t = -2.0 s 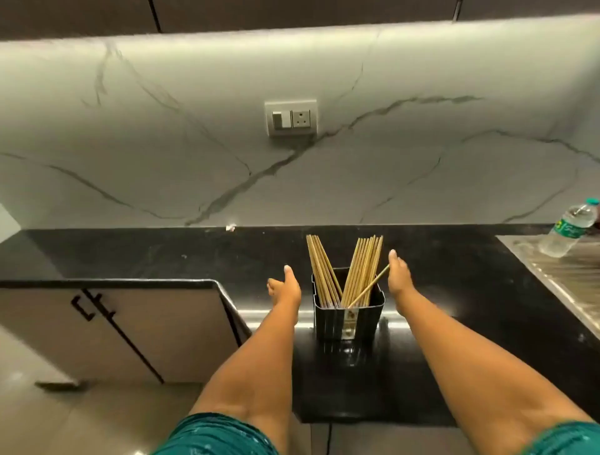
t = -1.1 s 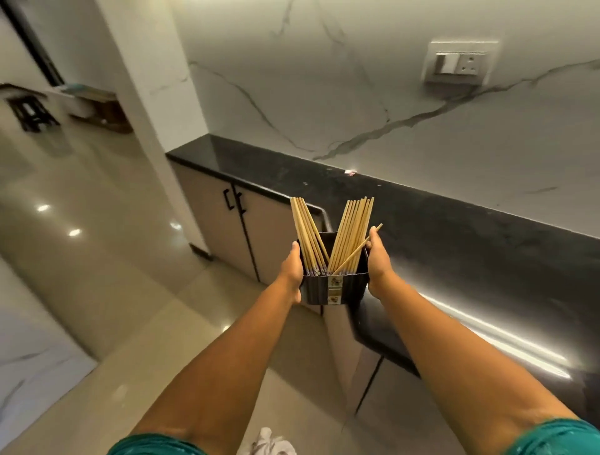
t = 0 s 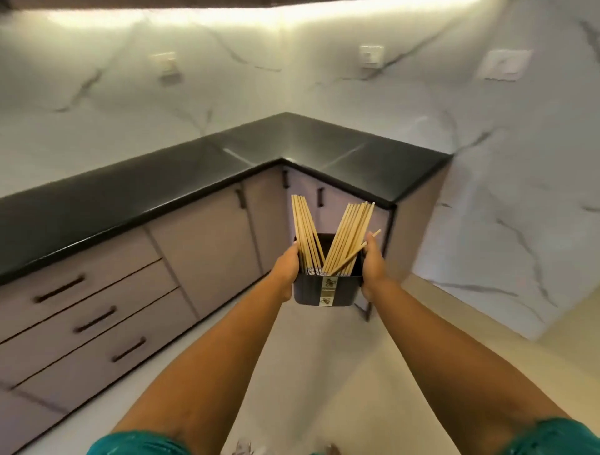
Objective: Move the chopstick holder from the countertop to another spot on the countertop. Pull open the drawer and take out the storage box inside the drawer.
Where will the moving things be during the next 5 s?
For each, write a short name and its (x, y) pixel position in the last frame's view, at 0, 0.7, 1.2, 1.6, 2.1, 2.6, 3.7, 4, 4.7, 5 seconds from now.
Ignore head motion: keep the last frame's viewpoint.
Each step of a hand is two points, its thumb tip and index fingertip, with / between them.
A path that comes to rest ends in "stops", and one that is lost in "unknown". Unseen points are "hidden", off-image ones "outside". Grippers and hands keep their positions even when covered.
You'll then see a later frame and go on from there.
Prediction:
black chopstick holder: (328, 281) (142, 248) (41, 240) (14, 223) (20, 232) (7, 226) stops
kitchen drawer with white interior: (61, 286) (61, 286) (61, 286) (61, 286) (61, 286) (61, 286) (70, 301) (73, 320) (77, 342) (75, 343)
left hand: (299, 244)/(313, 254) (87, 222)/(105, 231) outside outside outside (19, 246)/(15, 248) (59, 328)/(59, 331) (66, 385)/(69, 379) (77, 415)/(77, 413) (41, 383)/(39, 389)
right hand: (366, 233)/(340, 240) (140, 196)/(130, 209) (25, 201)/(44, 200) (10, 192)/(18, 189) (20, 203)/(30, 199) (27, 246)/(30, 245) (83, 319)/(81, 321) (96, 358)/(95, 362) (96, 403)/(98, 402) (51, 382)/(60, 382)

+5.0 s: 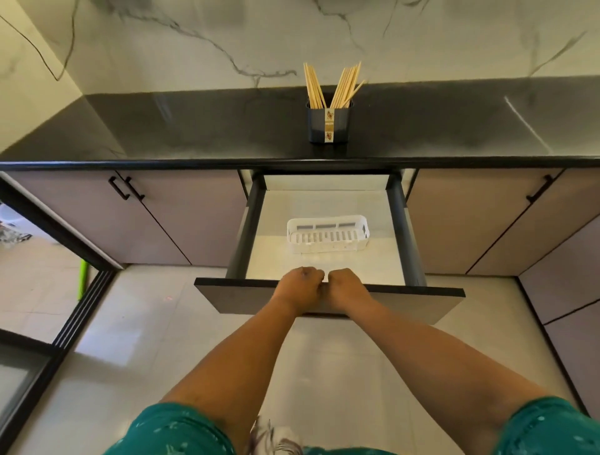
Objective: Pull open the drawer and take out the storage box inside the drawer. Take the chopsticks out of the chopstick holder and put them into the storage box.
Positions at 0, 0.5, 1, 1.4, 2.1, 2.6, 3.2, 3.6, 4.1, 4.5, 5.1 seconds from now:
bunch of wooden chopsticks: hidden hidden hidden hidden hidden (351, 96) (360, 75) (320, 28) (320, 165) (319, 238) (315, 244)
left hand: (320, 285)/(315, 288) (295, 224)/(288, 213) (295, 241)/(290, 227) (291, 232)/(289, 222) (332, 127)/(328, 123) (330, 91)/(330, 80) (336, 89)/(333, 84) (342, 75)/(337, 75) unknown
right hand: (324, 290)/(332, 297) (348, 217)/(347, 215) (360, 237)/(369, 231) (355, 237)/(364, 235) (337, 128)/(341, 123) (347, 88)/(358, 98) (362, 64)/(363, 69) (317, 32)/(322, 34) unknown

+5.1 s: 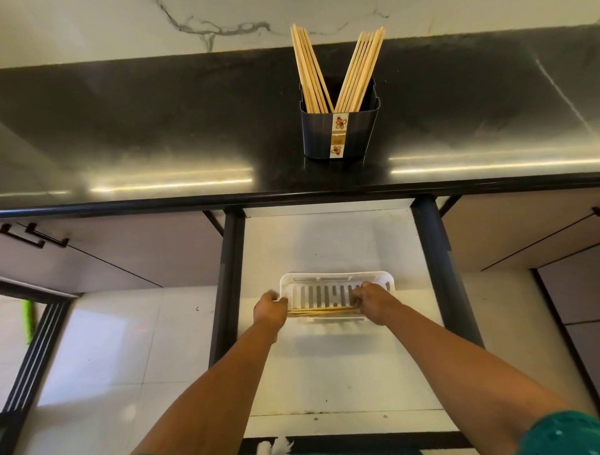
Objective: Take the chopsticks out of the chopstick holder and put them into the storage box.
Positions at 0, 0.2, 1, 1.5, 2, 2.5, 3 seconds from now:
left hand: (284, 297)/(280, 295) (288, 296)/(277, 290) (327, 319)/(312, 298) (324, 313)/(308, 293) (272, 280)/(271, 291) (276, 285)/(287, 302) (297, 241)/(285, 238)
right hand: (362, 300)/(354, 295) (353, 302)/(347, 303) (339, 317)/(343, 310) (339, 311)/(344, 305) (408, 285)/(400, 287) (402, 288)/(395, 302) (372, 235)/(377, 228)

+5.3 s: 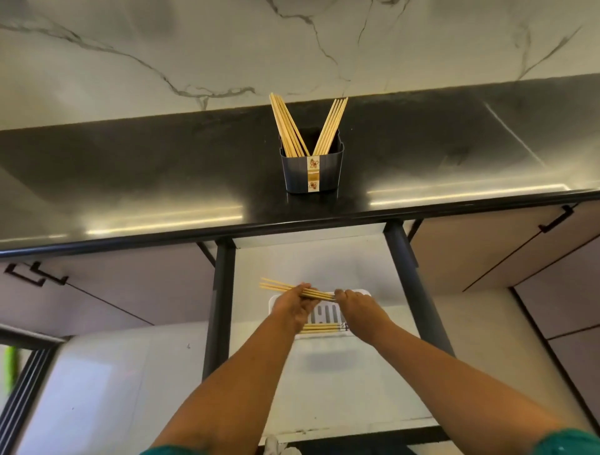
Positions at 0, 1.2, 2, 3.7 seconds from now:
bunch of wooden chopsticks: (305, 292) (315, 317) (318, 323) hidden
left hand: (305, 288)/(305, 287) (272, 314)/(274, 318) (316, 331)/(300, 315) (313, 137)/(307, 125)
right hand: (344, 311)/(336, 291) (347, 315)/(339, 302) (338, 314)/(332, 310) (332, 118)/(338, 125)

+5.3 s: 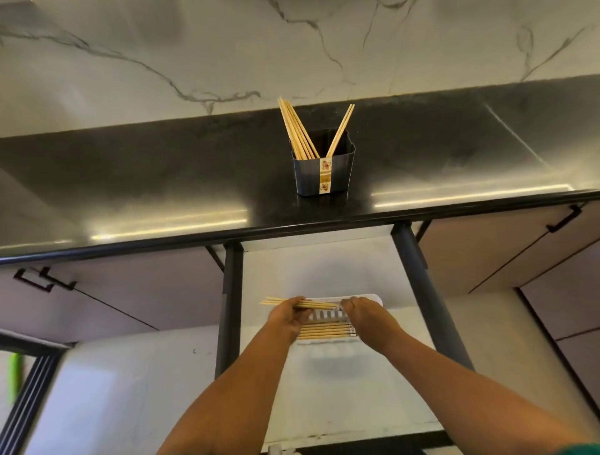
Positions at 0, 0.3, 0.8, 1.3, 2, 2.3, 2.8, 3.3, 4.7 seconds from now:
bunch of wooden chopsticks: (306, 304) (333, 308) (329, 305) (325, 310) (326, 312) (326, 313) hidden hidden hidden
bunch of wooden chopsticks: hidden hidden hidden hidden hidden hidden hidden (339, 135) (339, 65)
left hand: (296, 301)/(297, 302) (274, 290)/(276, 286) (325, 333)/(306, 304) (326, 331)/(305, 311) (319, 322)/(301, 309) (321, 319)/(306, 306) (323, 193)/(319, 194) (305, 145)/(301, 140) (346, 111)/(313, 86)
right hand: (357, 316)/(348, 303) (378, 314)/(369, 303) (362, 316)/(357, 299) (349, 311)/(345, 304) (339, 317)/(342, 306) (340, 312)/(342, 304) (324, 197)/(327, 201) (341, 120)/(359, 135) (336, 44)/(338, 43)

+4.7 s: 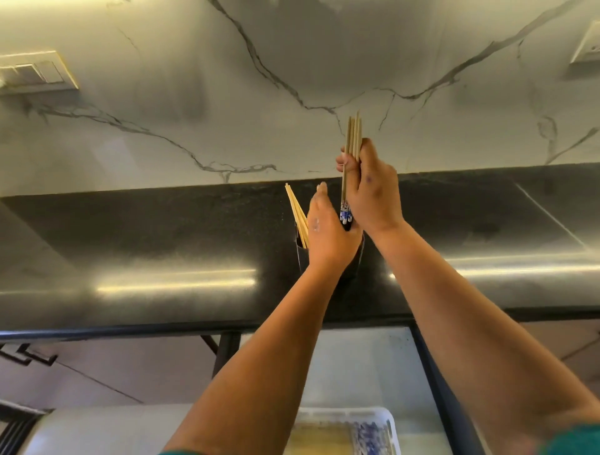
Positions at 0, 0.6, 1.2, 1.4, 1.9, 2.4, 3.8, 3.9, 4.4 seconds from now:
bunch of wooden chopsticks: (351, 171) (309, 340) (296, 399) (300, 410) (313, 426) (329, 434) (333, 435) (333, 434) (328, 442)
left hand: (358, 211)/(324, 183) (338, 343)/(338, 337) (331, 399)/(348, 394) (338, 411)/(353, 411) (325, 420)/(335, 426) (291, 418)/(292, 409) outside/(312, 427) outside/(310, 421) outside/(303, 438)
right hand: (348, 153)/(350, 150) (400, 325)/(396, 333) (333, 428)/(336, 381) (344, 432)/(339, 409) (355, 445)/(347, 427) (370, 443)/(363, 424) (349, 447)/(353, 429) (345, 450)/(352, 424) (343, 450)/(351, 449)

